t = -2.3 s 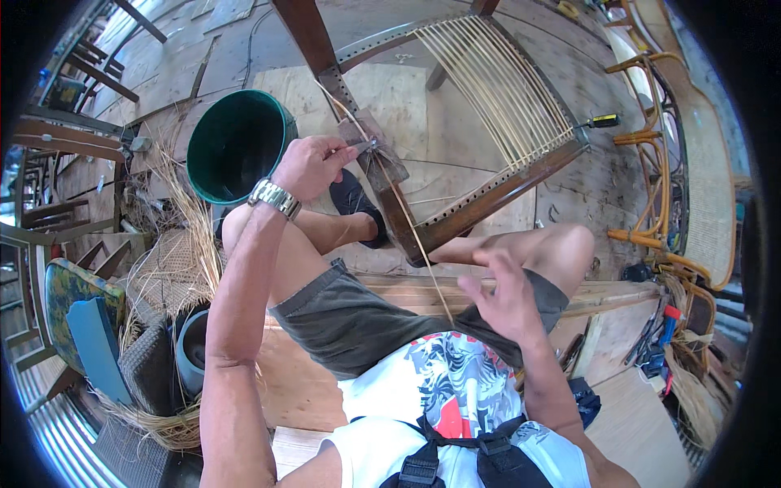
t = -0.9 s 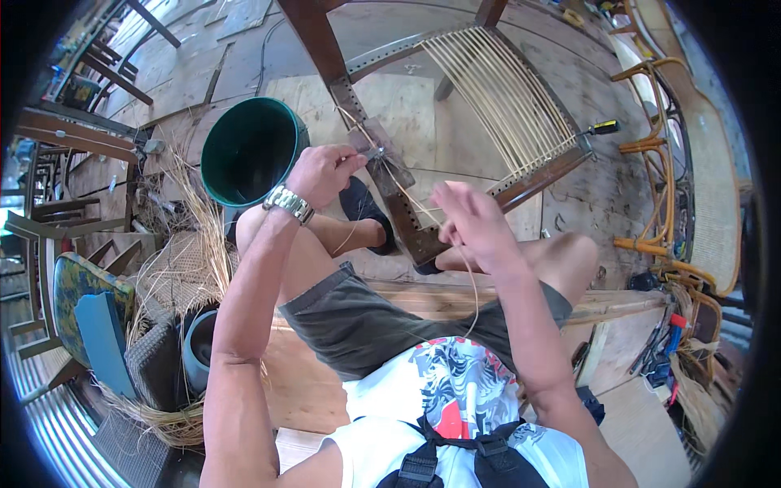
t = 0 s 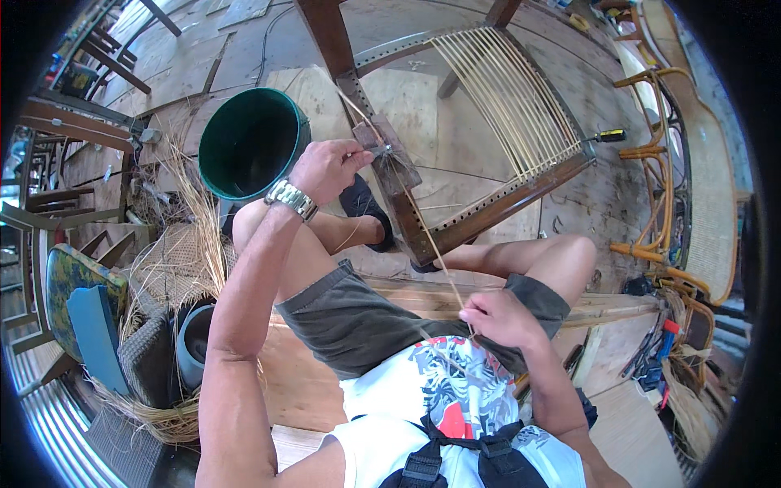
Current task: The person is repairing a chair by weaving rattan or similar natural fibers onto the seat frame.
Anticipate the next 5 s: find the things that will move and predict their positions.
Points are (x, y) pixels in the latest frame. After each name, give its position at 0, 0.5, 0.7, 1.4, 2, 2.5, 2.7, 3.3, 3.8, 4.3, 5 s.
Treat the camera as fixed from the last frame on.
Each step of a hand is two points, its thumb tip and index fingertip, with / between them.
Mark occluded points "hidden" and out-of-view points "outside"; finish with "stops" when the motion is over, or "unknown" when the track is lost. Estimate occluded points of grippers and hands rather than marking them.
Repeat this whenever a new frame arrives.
long thin rattan strand: (430, 238) (401, 181) (410, 207) (398, 178) (427, 226) (400, 177) (411, 200) (403, 180) (448, 248) (430, 251) (413, 202)
right hand: (460, 308)/(472, 309) (401, 189)/(403, 203) (431, 241)/(436, 249) (406, 185)/(413, 205) (469, 240)/(473, 236) (406, 186)/(407, 206) (425, 226)/(433, 236) (411, 193)/(408, 198) (489, 318)/(491, 328) (534, 410)/(535, 397) (433, 227)/(435, 238)

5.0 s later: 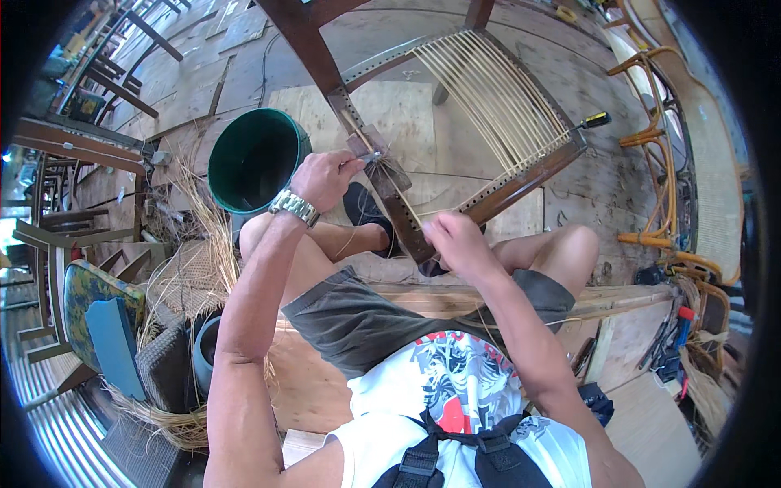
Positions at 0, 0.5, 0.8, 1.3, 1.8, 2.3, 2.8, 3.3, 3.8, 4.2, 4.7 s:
long thin rattan strand: (408, 205) (498, 328) (500, 325) (503, 328) (502, 323) (435, 245) (458, 267) (597, 241) (446, 259) (440, 252) (413, 249)
small metal knife: (370, 157) (362, 185) (281, 149) (372, 154) (338, 218) (297, 305) (170, 288) (245, 263) (368, 228) (242, 235) (208, 227)
left hand: (358, 161)/(352, 162) (371, 197)/(361, 206) (309, 152)/(301, 145) (368, 162)/(382, 152) (212, 176)/(214, 182) (330, 316)/(307, 304) (178, 293)/(178, 300) (239, 248)/(235, 242) (385, 246)/(374, 247) (267, 231)/(262, 235) (242, 233)/(233, 236)
right hand: (428, 227)/(432, 238) (564, 457)/(564, 463) (576, 377)/(576, 384) (566, 392)/(567, 400) (616, 345)/(611, 347) (470, 269)/(462, 263) (622, 253)/(626, 258) (687, 165)/(690, 164) (504, 276)/(495, 279) (553, 271)/(551, 278) (575, 268)/(577, 274)

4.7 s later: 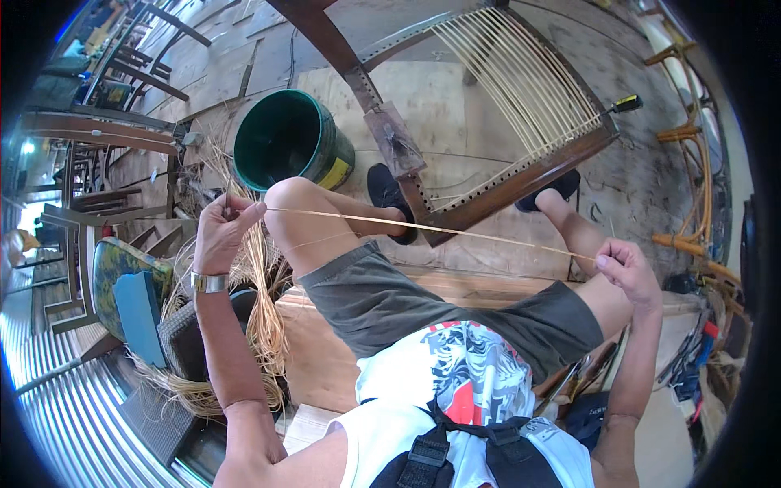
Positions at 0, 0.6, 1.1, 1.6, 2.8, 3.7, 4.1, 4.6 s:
long thin rattan strand: (425, 227) (418, 212) (513, 187) (519, 193) (474, 158) (520, 243) (476, 222) (465, 233)
small metal knife: (228, 201) (223, 191) (307, 233) hidden (70, 159) (431, 230) (214, 192) (194, 172)
left hand: (261, 207)/(253, 210) (259, 195)/(254, 195) (293, 241)/(303, 229) (418, 213)/(432, 195) (92, 159)/(88, 158) (446, 244)/(443, 245) (209, 199)/(205, 201) (206, 185)/(196, 175)
right hand: (599, 260)/(600, 268) (611, 254)/(613, 262) (635, 249)/(635, 255) (595, 235)/(595, 238) (648, 224)/(648, 229) (590, 253)/(588, 256) (611, 255)/(610, 258) (608, 265)/(608, 267)

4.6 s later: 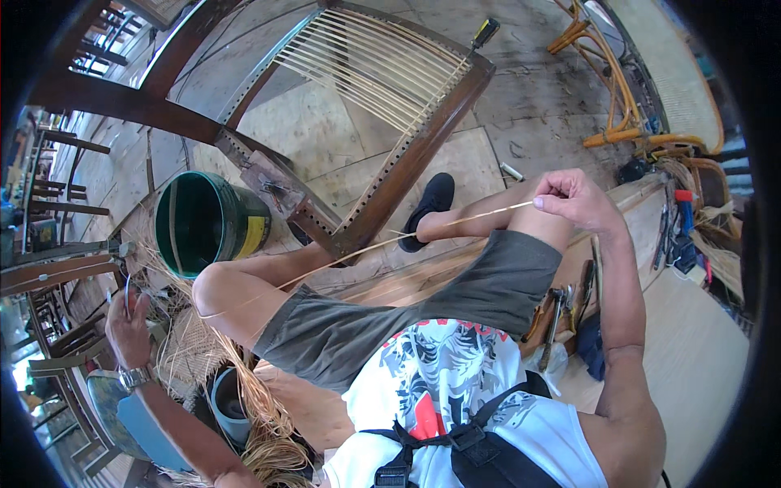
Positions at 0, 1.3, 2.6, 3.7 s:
long thin rattan strand: (366, 249) (426, 266) (387, 296) (331, 82)
small metal knife: (128, 294) (321, 304) (319, 329) (379, 266)
left hand: (142, 301)/(132, 295) (325, 309)/(320, 312) (304, 340)/(307, 327) (393, 264)/(379, 250)
right hand: (537, 204)/(539, 205) (550, 207)/(550, 200) (475, 248)/(482, 249) (467, 163)/(465, 160)

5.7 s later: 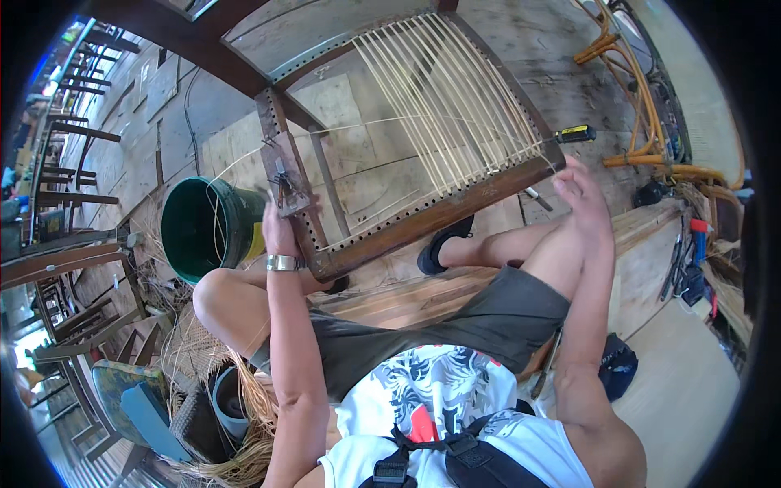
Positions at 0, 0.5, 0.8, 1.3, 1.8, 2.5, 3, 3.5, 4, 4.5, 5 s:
long thin rattan strand: (360, 124) (326, 121) (288, 125) (351, 150) (337, 72) (341, 107) (445, 234) (428, 201) (442, 219) (415, 224) (415, 204)
small metal knife: (272, 199) (231, 352) hidden hidden hidden hidden hidden hidden hidden hidden hidden
yellow-handled scissors: hidden hidden hidden hidden hidden hidden hidden (569, 334) (564, 330) (587, 332) (506, 291)
left hand: (277, 192)/(296, 187) (235, 363)/(238, 360) (298, 384)/(285, 383) (445, 226)/(443, 215) (440, 173)/(434, 143) (389, 175)/(387, 172) (431, 228)/(437, 220) (463, 231)/(469, 223) (462, 244)/(464, 241) (456, 243)/(458, 243) (462, 227)/(458, 227)
right hand: (556, 181)/(557, 181) (509, 218)/(507, 216) (489, 204)/(486, 206) (454, 245)/(452, 239) (450, 216)/(448, 210) (448, 181)/(447, 176) (463, 252)/(459, 242) (558, 346)/(563, 344) (560, 336)/(575, 331) (590, 323)/(602, 318) (495, 327)/(496, 294)

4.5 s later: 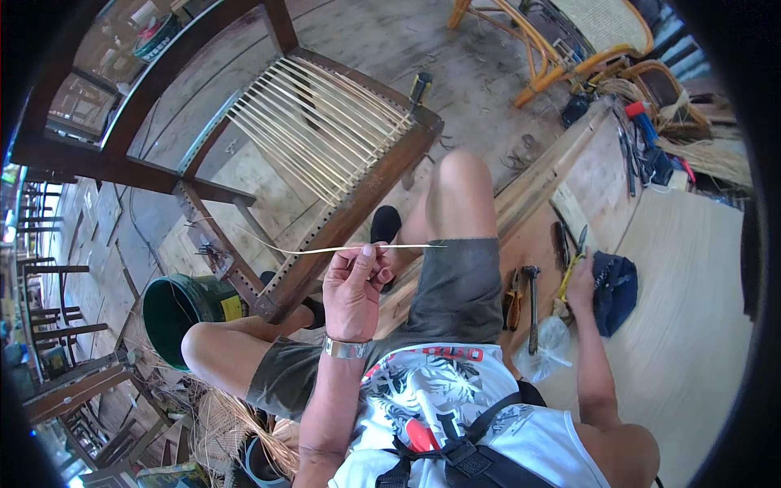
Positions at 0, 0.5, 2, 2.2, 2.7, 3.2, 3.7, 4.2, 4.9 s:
long thin rattan strand: (320, 250) (303, 234) (229, 204) (227, 205) (234, 219) (238, 222) (239, 222) (242, 221) (225, 237)
yellow-handled scissors: (570, 268) (433, 272) hidden hidden hidden hidden hidden hidden hidden
left hand: (364, 250)/(367, 250) (354, 234)/(353, 236) (316, 209)/(312, 209) (313, 208)/(309, 208) (335, 222)/(334, 217) (322, 221)/(319, 197) (344, 210)/(350, 209) (350, 210)/(361, 209) (318, 199)/(320, 204)
right hand: (569, 259)/(579, 248) (437, 310)/(427, 279) (544, 233)/(551, 216) (519, 202)/(520, 183) (309, 203)/(297, 155) (323, 215)/(311, 203) (354, 195)/(358, 190) (345, 204)/(347, 202) (338, 210)/(340, 209)

